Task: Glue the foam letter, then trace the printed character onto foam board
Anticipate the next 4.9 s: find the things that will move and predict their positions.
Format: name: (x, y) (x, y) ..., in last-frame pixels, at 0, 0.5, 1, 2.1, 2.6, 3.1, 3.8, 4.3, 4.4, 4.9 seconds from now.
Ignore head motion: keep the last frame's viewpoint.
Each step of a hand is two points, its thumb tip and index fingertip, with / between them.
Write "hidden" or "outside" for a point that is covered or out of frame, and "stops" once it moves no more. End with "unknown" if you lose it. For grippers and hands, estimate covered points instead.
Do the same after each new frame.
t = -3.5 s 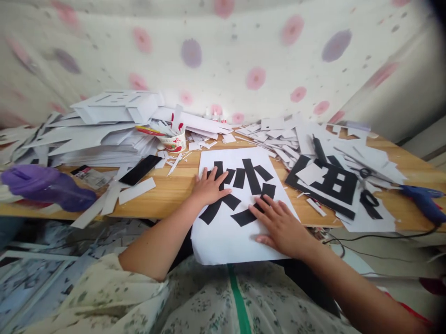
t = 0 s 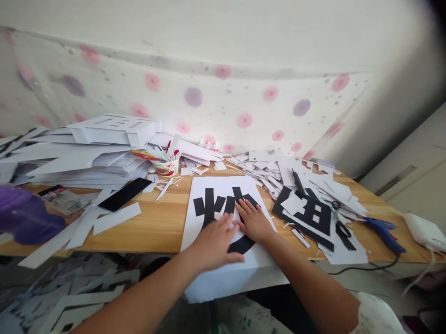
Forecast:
left hand: (241, 256)/(236, 226) (239, 273)/(245, 257) (193, 277)/(213, 267) (214, 190)/(211, 180) unknown
right hand: (234, 221)/(236, 205) (236, 221)/(237, 206) (234, 221)/(237, 204) (232, 220)/(235, 203) (233, 221)/(235, 204) (234, 222)/(237, 205) (207, 263)/(206, 232) (186, 274)/(188, 239) (196, 275)/(198, 237) (252, 271)/(248, 236)

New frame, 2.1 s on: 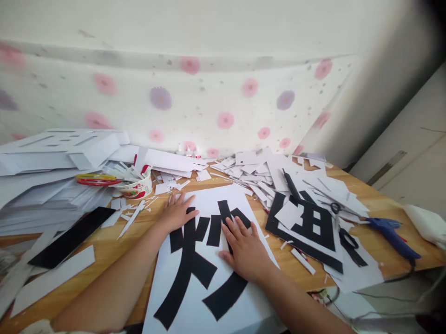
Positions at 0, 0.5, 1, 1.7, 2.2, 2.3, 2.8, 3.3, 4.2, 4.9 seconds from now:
right hand: (218, 253)/(221, 225) (219, 254)/(222, 226) (222, 253)/(224, 227) outside/(185, 277) outside/(155, 301) outside/(171, 293) (248, 329)/(240, 272) (266, 316)/(253, 272) (228, 282)/(226, 244) (231, 281)/(223, 251)

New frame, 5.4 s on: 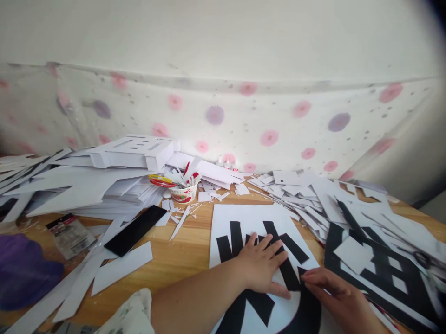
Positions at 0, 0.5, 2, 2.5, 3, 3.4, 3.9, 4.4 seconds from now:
left hand: (298, 299)/(289, 253) (286, 282)/(287, 250) (298, 303)/(297, 268) unknown
right hand: (307, 283)/(306, 285) (308, 277)/(306, 279) (298, 293)/(301, 304) (237, 257)/(230, 263) (221, 271)/(218, 268) (276, 301)/(270, 249) (306, 301)/(298, 256) (339, 312)/(333, 278)

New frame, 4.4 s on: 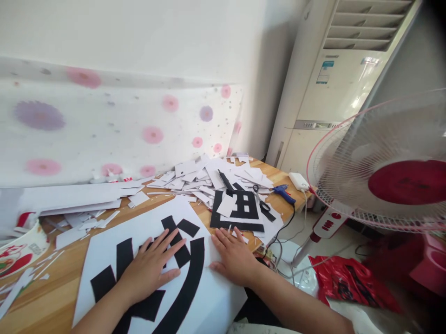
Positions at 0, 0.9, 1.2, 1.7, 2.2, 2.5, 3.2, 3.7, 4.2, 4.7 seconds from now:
red pencil: hidden (242, 236) (253, 236) (269, 217) (239, 224) (235, 204) (197, 211) (196, 208) stops
left hand: (178, 267)/(185, 241) (180, 275)/(184, 242) (180, 273)/(185, 242) (180, 271)/(185, 241) (179, 274)/(185, 242) (180, 275)/(185, 242) (181, 278)/(186, 243) (188, 266)/(186, 244) stops
right hand: (210, 261)/(211, 238) (254, 236)/(250, 238) (263, 241)/(258, 243) (281, 209)/(284, 209) (233, 223)/(238, 225) (216, 215)/(218, 217) (174, 218)/(180, 218) (180, 216)/(188, 218) stops

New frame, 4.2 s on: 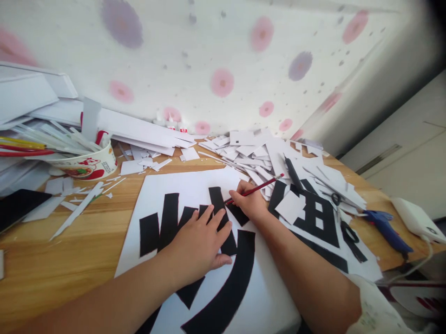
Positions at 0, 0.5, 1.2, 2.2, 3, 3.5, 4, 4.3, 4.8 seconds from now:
red pencil: (254, 189) (256, 189) (257, 188) (268, 202) (269, 200) (271, 196) (264, 197) stops
left hand: (230, 259)/(231, 225) (229, 259)/(231, 225) (229, 259)/(237, 230) (230, 258)/(241, 233) (231, 260)/(240, 234) (231, 260)/(240, 233) (231, 264)/(233, 223) (230, 263)/(225, 224) (230, 263)/(227, 224)
right hand: (231, 192)/(240, 198) (234, 193)/(242, 199) (235, 195)/(243, 200) (241, 202)/(250, 210) (242, 207)/(255, 212) (244, 201)/(256, 207) unknown

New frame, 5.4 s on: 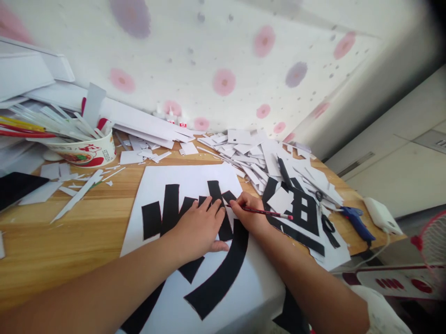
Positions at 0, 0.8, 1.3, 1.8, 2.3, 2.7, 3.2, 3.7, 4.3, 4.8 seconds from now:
red pencil: (260, 212) (270, 231) (279, 246) (281, 246) (279, 238) (279, 233) (278, 232) (276, 232) (286, 224) (272, 214)
right hand: (231, 202)/(239, 210) (238, 217)/(246, 227) (242, 227)/(252, 239) (244, 231)/(253, 242) (244, 227)/(253, 238) (244, 223)/(252, 233) (244, 220)/(252, 231) (243, 217)/(249, 227) (248, 209)/(254, 219) (246, 208)/(254, 218)

